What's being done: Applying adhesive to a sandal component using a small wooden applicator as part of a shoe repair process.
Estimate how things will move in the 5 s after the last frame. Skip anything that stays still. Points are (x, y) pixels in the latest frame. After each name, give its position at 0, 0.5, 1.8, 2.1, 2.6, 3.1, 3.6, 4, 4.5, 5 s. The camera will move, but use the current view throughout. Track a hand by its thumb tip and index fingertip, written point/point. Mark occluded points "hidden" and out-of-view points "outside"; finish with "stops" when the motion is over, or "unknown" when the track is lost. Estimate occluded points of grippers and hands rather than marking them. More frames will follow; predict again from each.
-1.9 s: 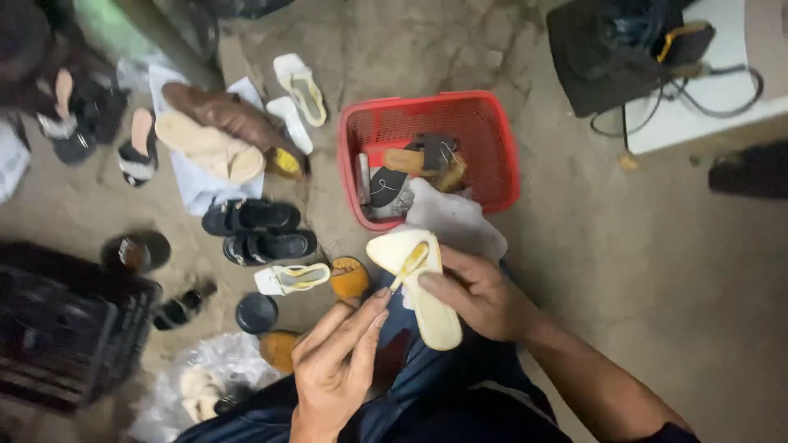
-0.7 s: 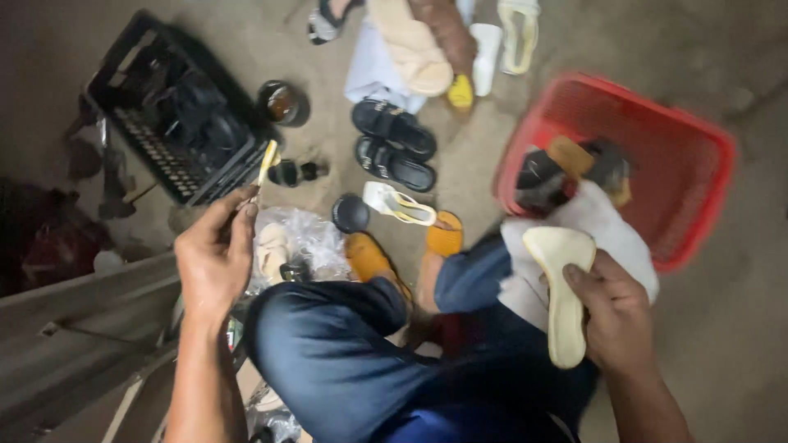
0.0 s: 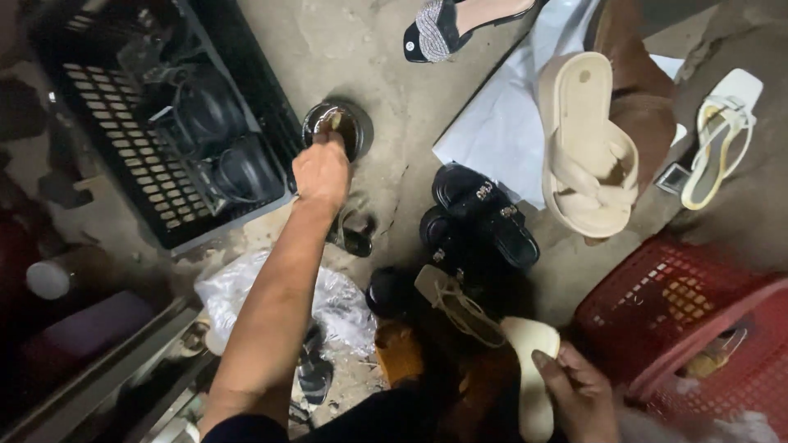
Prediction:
small glue applicator brush: (334, 127) (332, 128) (201, 324) outside outside outside outside outside outside outside
cream sandal insole: (534, 375) (527, 364) (384, 314) (324, 430) outside outside outside outside outside outside
left hand: (330, 156)/(335, 147) (325, 169)/(336, 173) (181, 375)/(180, 351) outside outside outside outside outside outside outside
right hand: (538, 356)/(530, 339) (533, 351)/(526, 332) (400, 299)/(385, 269) (340, 435)/(313, 363) outside outside outside outside outside outside

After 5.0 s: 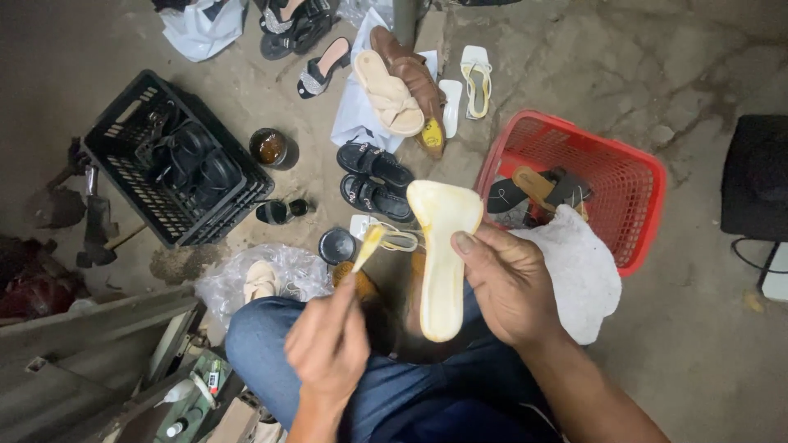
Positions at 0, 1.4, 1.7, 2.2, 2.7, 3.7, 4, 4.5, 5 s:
small glue applicator brush: (362, 258) (384, 273) (354, 292) (388, 264) (382, 264) (402, 297) (396, 279) (397, 294) (400, 300)
cream sandal insole: (443, 256) (450, 299) (445, 287) (436, 274) (439, 281) (443, 254) (432, 254) (445, 251) (460, 218)
left hand: (351, 295)/(350, 281) (369, 306)/(368, 291) (349, 330)/(340, 316) (373, 304)/(376, 287) (355, 298)/(362, 278) (368, 324)/(381, 308) (364, 310)/(376, 290) (361, 317)/(372, 304) (359, 323)/(375, 309)
right hand: (458, 243)/(445, 218) (455, 266)/(432, 245) (453, 264)/(430, 239) (446, 271)/(430, 241) (446, 261)/(442, 273) (458, 227)/(448, 234) (444, 266)/(429, 263) (456, 258)/(459, 287) (467, 235)/(448, 234)

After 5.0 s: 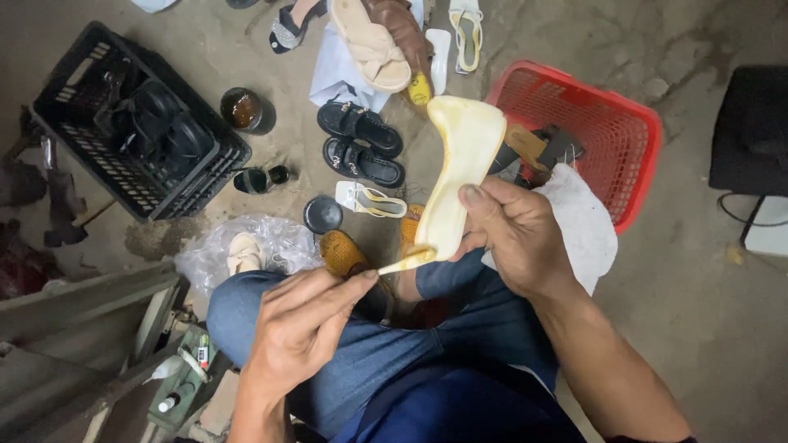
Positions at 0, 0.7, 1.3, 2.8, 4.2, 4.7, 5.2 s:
small glue applicator brush: (396, 266) (396, 269) (326, 261) (483, 251) (470, 213) (467, 242) (471, 241)
cream sandal insole: (458, 176) (459, 182) (474, 183) (508, 296) (504, 256) (510, 239) (505, 226)
left hand: (354, 292)/(371, 276) (349, 287)/(368, 275) (309, 299)/(310, 275) (478, 302)/(485, 236) (441, 249)/(451, 229) (419, 267)/(446, 255) (440, 267)/(452, 253)
right hand: (466, 194)/(445, 194) (455, 210)/(437, 201) (466, 194)/(460, 167) (508, 310)/(508, 268) (506, 249)/(503, 221) (512, 235)/(507, 212) (512, 225)/(504, 205)

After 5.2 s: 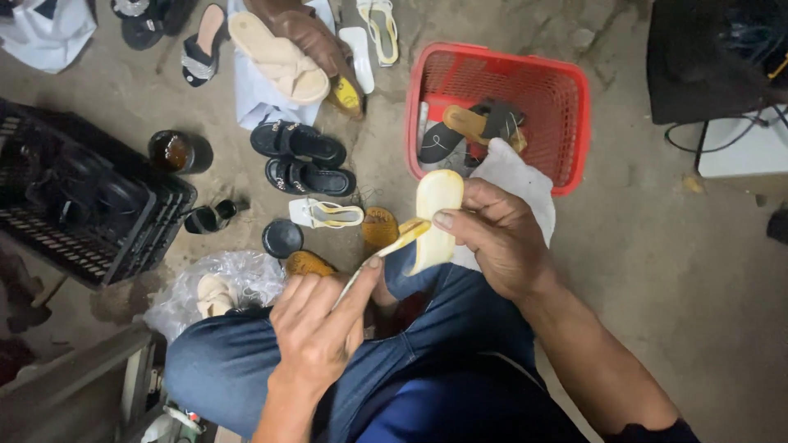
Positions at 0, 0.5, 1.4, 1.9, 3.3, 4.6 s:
small glue applicator brush: (392, 247) (374, 242) (400, 269) (390, 256) (389, 249) (383, 246)
cream sandal insole: (436, 219) (421, 237) (437, 227) (432, 229) (435, 211) (426, 188)
left hand: (365, 282)/(376, 264) (357, 285)/(358, 264) (369, 304)/(379, 287) (364, 293)/(374, 276) (345, 284)/(365, 266) (334, 280)/(364, 262)
right hand: (441, 217)/(432, 197) (427, 227)/(420, 205) (442, 208)/(435, 193) (429, 249)/(414, 225) (432, 223)/(421, 186) (430, 227)/(419, 205)

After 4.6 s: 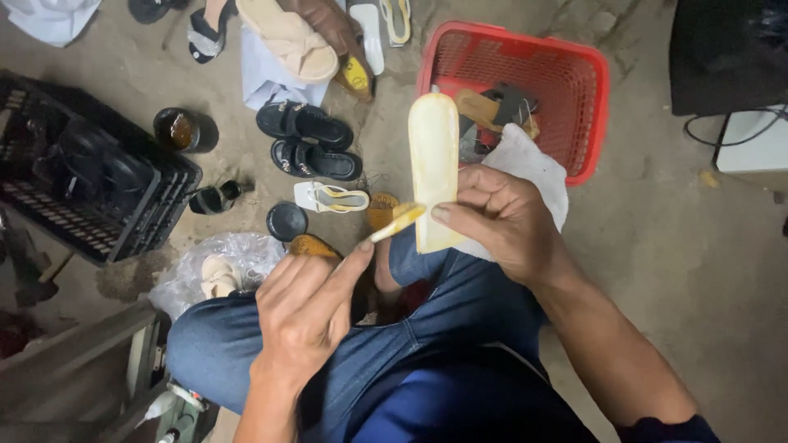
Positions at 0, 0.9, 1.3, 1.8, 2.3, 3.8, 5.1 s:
small glue applicator brush: (388, 230) (380, 233) (374, 230) (375, 227) (359, 239) (381, 233) (235, 231)
cream sandal insole: (435, 172) (457, 144) (440, 152) (432, 152) (461, 146) (401, 223) (398, 251)
left hand: (336, 264)/(368, 246) (333, 273)/(357, 252) (336, 271)/(354, 247) (343, 276)/(358, 247) (346, 287)/(346, 270) (352, 277)/(361, 253) (226, 281)/(228, 258)
right hand: (437, 213)/(426, 190) (446, 175)/(444, 151) (428, 176)/(425, 157) (417, 177)/(418, 151) (441, 168)/(446, 133) (402, 251)/(389, 222) (407, 275)/(387, 234)

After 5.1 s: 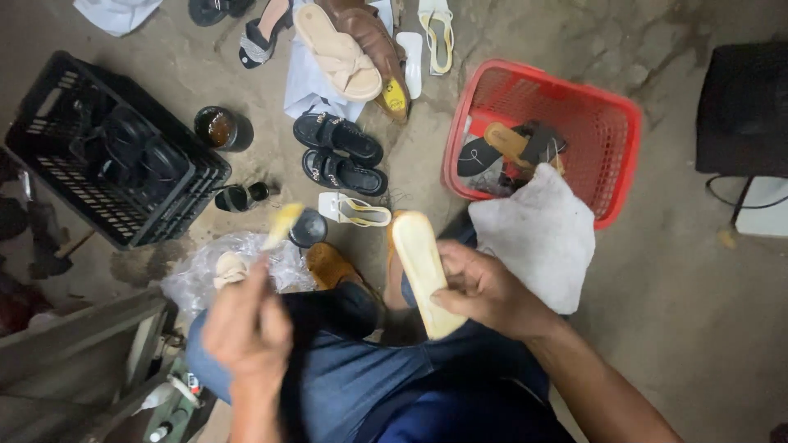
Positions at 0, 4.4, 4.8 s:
cream sandal insole: (426, 274) (319, 32) (319, 32)
right hand: (433, 299)/(416, 257) (442, 67)/(437, 42) (431, 56)/(434, 47)

